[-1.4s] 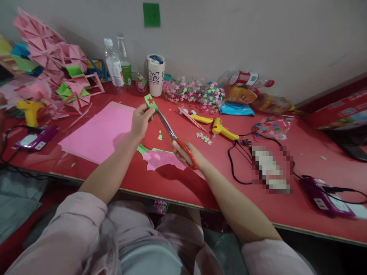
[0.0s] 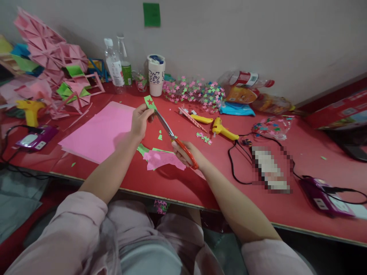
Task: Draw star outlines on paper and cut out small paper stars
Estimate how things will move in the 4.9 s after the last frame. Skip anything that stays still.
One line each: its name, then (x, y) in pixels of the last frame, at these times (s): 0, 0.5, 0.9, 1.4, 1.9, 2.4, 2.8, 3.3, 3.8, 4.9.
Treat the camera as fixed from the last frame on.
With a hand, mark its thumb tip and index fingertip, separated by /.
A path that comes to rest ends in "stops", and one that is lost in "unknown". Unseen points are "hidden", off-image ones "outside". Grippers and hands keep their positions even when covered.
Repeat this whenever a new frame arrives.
red and yellow handled scissors: (174, 138) (175, 138) (175, 138) (175, 138) (176, 137) (184, 132) (191, 129) (197, 127) (183, 133) (176, 138)
small green paper piece with star cutouts: (150, 102) (151, 108) (153, 110) (153, 110) (152, 109) (174, 137) (180, 134) (182, 135) (161, 104) (161, 102)
left hand: (153, 108)/(151, 114) (156, 109)/(153, 113) (159, 111)/(155, 114) (158, 112)/(156, 114) (156, 112)/(154, 116) (174, 143)/(171, 144) (177, 143)/(176, 146) (180, 139)/(177, 144) (158, 112)/(156, 116) (157, 111)/(159, 117)
right hand: (170, 140)/(178, 150) (171, 139)/(176, 150) (170, 139)/(174, 150) (170, 138)/(175, 150) (171, 137)/(177, 149) (177, 144)/(180, 143) (180, 138)/(185, 141) (184, 135)/(188, 139) (174, 137)/(182, 145) (167, 144)/(179, 150)

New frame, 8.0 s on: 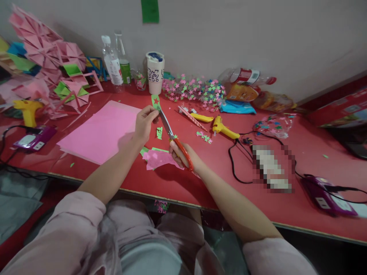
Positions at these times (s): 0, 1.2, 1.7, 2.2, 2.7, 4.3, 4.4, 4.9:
small green paper piece with star cutouts: (155, 102) (156, 101) (160, 99) (158, 101) (163, 107) stops
left hand: (157, 112)/(156, 117) (157, 112)/(156, 116) (155, 108)/(155, 112) (152, 109)/(151, 110) (154, 111)/(154, 114) stops

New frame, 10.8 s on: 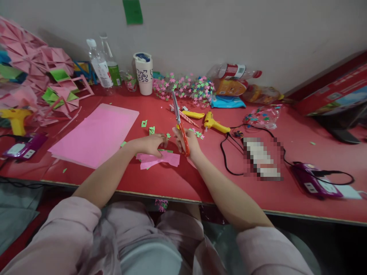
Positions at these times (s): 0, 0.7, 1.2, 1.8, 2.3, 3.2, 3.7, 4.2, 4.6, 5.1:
red and yellow handled scissors: (180, 125) (177, 127) (174, 128) (187, 124) (177, 127) (165, 135) stops
wide pink paper strip: (155, 160) (152, 157) (155, 147) (161, 129) (143, 114) (136, 115) stops
left hand: (160, 155)/(163, 149) (163, 154)/(165, 149) (168, 137)/(166, 133) (173, 137)/(171, 146) (152, 112)/(158, 120) (145, 109)/(150, 124) (145, 109)/(150, 125) (146, 112)/(152, 125) (146, 110)/(152, 125) (144, 109)/(152, 125)
right hand: (170, 126)/(179, 136) (167, 129)/(177, 137) (169, 139)/(175, 141) (176, 130)/(184, 140) (169, 130)/(175, 138) (159, 140)/(166, 148) (157, 141)/(164, 148) (158, 138)/(163, 150) (157, 138)/(164, 149) (157, 138)/(166, 149)

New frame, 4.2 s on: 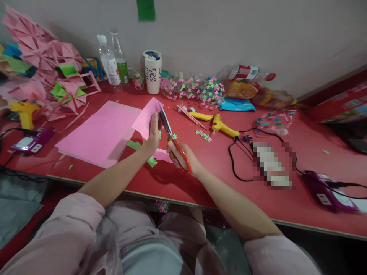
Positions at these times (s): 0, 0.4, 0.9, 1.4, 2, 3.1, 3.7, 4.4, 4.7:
red and yellow handled scissors: (171, 137) (171, 137) (172, 138) (176, 135) (178, 133) (177, 134) (177, 135) (177, 134) (180, 132)
wide pink paper strip: (147, 117) (147, 117) (146, 116) (150, 113) (152, 119) (163, 118) (163, 118) (162, 118) (159, 115)
left hand: (155, 111)/(160, 125) (155, 110)/(160, 125) (153, 109)/(160, 125) (164, 111)/(163, 123) (158, 110)/(156, 111) (161, 108)/(160, 116) (162, 109)/(159, 117) (161, 108)/(160, 116) (162, 112)/(160, 113)
right hand: (166, 140)/(170, 152) (166, 139)/(172, 151) (165, 139)/(174, 150) (171, 135)/(176, 147) (171, 136)/(182, 144) (171, 135)/(176, 146) (170, 136)/(175, 147) (169, 135)/(177, 146) (172, 133)/(179, 145)

